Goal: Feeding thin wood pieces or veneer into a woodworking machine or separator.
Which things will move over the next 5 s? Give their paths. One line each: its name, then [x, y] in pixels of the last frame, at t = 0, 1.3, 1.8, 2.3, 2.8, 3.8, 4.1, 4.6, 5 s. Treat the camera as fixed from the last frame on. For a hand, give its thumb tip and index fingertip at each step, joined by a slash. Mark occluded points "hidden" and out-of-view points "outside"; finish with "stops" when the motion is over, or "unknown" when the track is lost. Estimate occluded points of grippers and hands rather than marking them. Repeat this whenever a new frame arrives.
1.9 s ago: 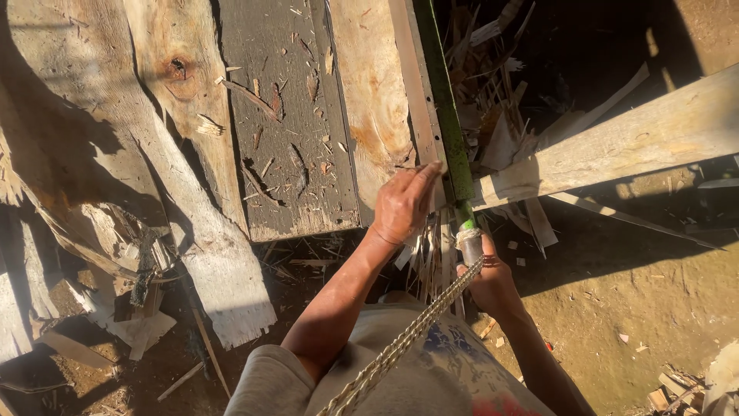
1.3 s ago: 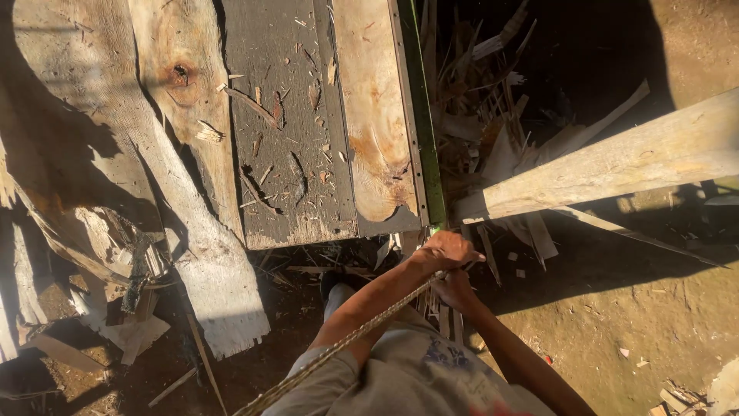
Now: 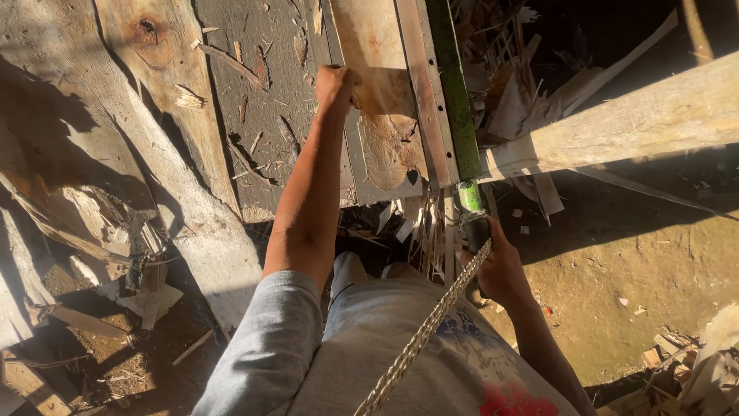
green lever cutter blade with handle: [445, 98] [454, 133] [425, 115] [439, 125] [455, 114] [429, 137] [440, 140] [449, 126] [462, 171]
long rectangular veneer strip: [379, 75] [234, 109] [238, 130] [307, 135] [200, 175] [250, 145] [256, 140] [299, 119] [326, 136]
left hand: [350, 76]/[347, 74] [321, 120]/[309, 116] [312, 131]/[299, 126] [297, 177]/[289, 169] [161, 203]/[158, 176] [253, 178]/[253, 177] [281, 161]/[272, 170] [289, 159]/[272, 153] [311, 215]/[319, 210]
right hand: [459, 255]/[477, 217] [501, 268]/[512, 217] [455, 261]/[466, 237] [466, 261]/[476, 241] [470, 258]/[479, 228] [462, 260]/[475, 229] [466, 259]/[478, 230] stops

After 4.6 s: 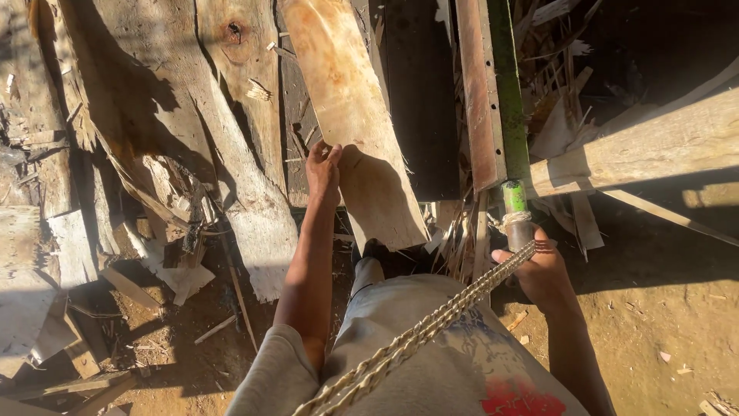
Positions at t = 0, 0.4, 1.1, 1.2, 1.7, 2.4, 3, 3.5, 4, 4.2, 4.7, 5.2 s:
green lever cutter blade with handle: [495, 104] [501, 141] [515, 168] [518, 167] [514, 128] [483, 101] [492, 95] [466, 108] [435, 119] stops
long rectangular veneer strip: [352, 116] [373, 133] [373, 143] [376, 141] [287, 125] [280, 99] [306, 99] [306, 116] [301, 166] [314, 198] outside hidden
left hand: [336, 150]/[322, 144] [347, 206]/[354, 203] [365, 202]/[358, 202] [369, 201]/[363, 195] [397, 135]/[396, 133] [354, 125]/[348, 126] [364, 121]/[352, 117] [355, 138]/[346, 135] [345, 209]/[340, 207] [351, 236]/[344, 223] outside/[6, 378] [290, 275]/[297, 275]
right hand: [496, 254]/[507, 234] [494, 255]/[508, 235] [501, 266]/[509, 240] [503, 266]/[509, 237] [501, 268]/[507, 241] [488, 262]/[503, 229] [518, 267]/[529, 234] [466, 269]/[477, 268] [505, 257]/[482, 248] [455, 249]/[450, 243] [125, 307]/[131, 262] [336, 275]/[343, 254]

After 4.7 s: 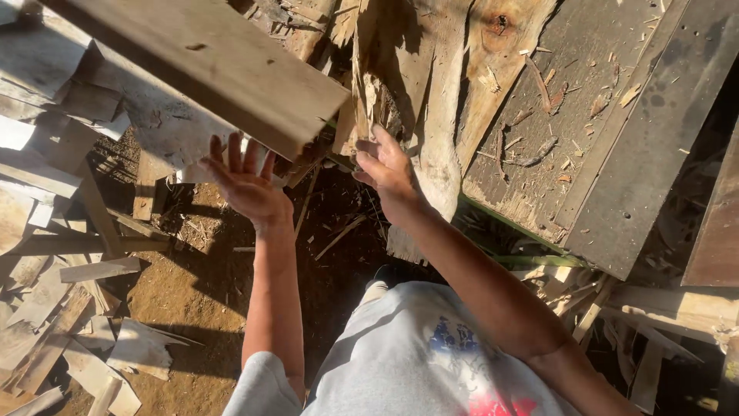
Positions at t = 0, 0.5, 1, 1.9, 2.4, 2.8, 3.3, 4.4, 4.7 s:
wide irregular veneer sheet: [162, 116] [162, 116] [162, 116] [190, 81] [339, 19] [524, 8] [639, 72] stops
left hand: [206, 163]/[220, 133] [416, 236]/[416, 241] [410, 208]/[402, 208] [238, 83]/[229, 86] [384, 16]/outside [559, 98]/[585, 62] [340, 110]/[306, 92] [295, 123]/[266, 104] [297, 128]/[268, 109]
right hand: [362, 156]/[378, 128] [464, 264]/[475, 252] [481, 263]/[482, 253] [333, 120]/[334, 83] [361, 76]/[374, 31] outside [521, 120]/[553, 107] [339, 151]/[353, 138] [335, 156]/[348, 143]

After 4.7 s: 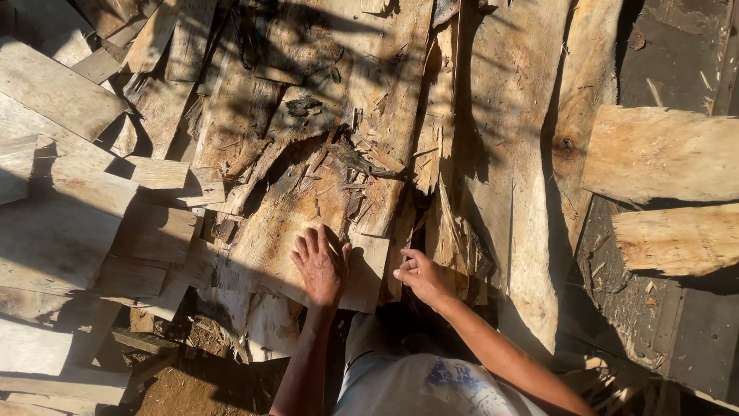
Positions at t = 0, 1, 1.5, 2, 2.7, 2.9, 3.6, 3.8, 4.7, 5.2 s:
wide irregular veneer sheet: [667, 168] [667, 168] [683, 140] [668, 264] [668, 184] [684, 187] [599, 228] [568, 237] [591, 208] [579, 199]
left hand: [350, 244]/[317, 224] [562, 298]/[558, 274] [649, 248]/[676, 219] [685, 367]/[699, 341] [553, 155]/[546, 159] [566, 155]/[566, 158] [576, 323]/[565, 314] [548, 309]/[531, 295] [561, 209]/[529, 198] [538, 187]/[533, 190]
right hand: [396, 272]/[403, 252] [615, 385]/[613, 373] [635, 388]/[622, 377] [653, 302]/[668, 312] [660, 405]/[655, 393] [665, 393]/[657, 379] [602, 280]/[572, 269] [583, 287]/[568, 286] outside outside

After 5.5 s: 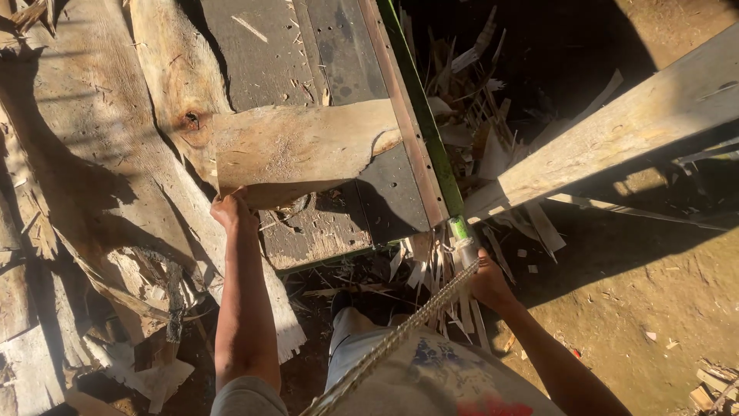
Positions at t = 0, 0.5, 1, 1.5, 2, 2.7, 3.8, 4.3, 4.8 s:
green lever cutter blade with handle: [416, 121] [425, 121] [425, 116] [418, 104] [414, 106] [417, 133] [416, 149] [417, 141] [416, 141]
wide irregular veneer sheet: [303, 148] [240, 168] [238, 164] [300, 193] [326, 148] [355, 156] [317, 166] [314, 167] [344, 157]
narrow tapered veneer piece: hidden [158, 230] [188, 204] [243, 157] stops
left hand: [237, 191]/[221, 192] [218, 230]/[214, 229] [258, 222]/[263, 220] [333, 256]/[320, 246] [312, 244]/[323, 217] [338, 228]/[307, 204] [313, 226]/[278, 213] [352, 195]/[341, 184] [317, 201]/[312, 191]
right hand: [469, 272]/[470, 265] [474, 269]/[481, 260] [465, 271]/[473, 258] [478, 284]/[482, 265] [462, 279]/[469, 270] [461, 282]/[468, 262] stops

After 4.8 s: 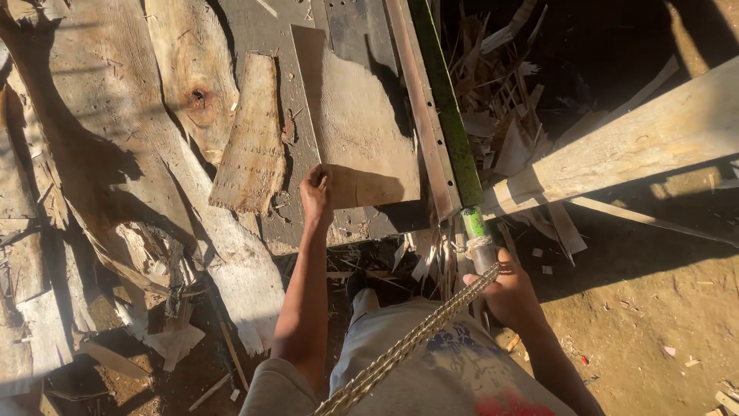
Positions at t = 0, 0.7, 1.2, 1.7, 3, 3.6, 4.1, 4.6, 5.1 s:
green lever cutter blade with handle: [435, 116] [442, 115] [430, 127] [437, 131] [437, 138] [441, 144] stops
wide irregular veneer sheet: [358, 127] [384, 113] [379, 114] [258, 103] [309, 166] [313, 164] [309, 171] [313, 162] [316, 169]
left hand: [327, 173]/[323, 162] [354, 149]/[352, 134] [347, 145]/[357, 141] [320, 156]/[294, 150] [314, 202]/[284, 179] [286, 197]/[281, 169] [282, 156]/[280, 154] [297, 175]/[303, 183] [308, 194]/[307, 200]
right hand: [468, 276]/[480, 264] [483, 272]/[493, 239] [454, 275]/[465, 262] [463, 276]/[475, 264] [464, 274]/[479, 262] [462, 274]/[477, 258] [462, 275]/[478, 255] [464, 278]/[480, 256] [469, 282]/[483, 264]

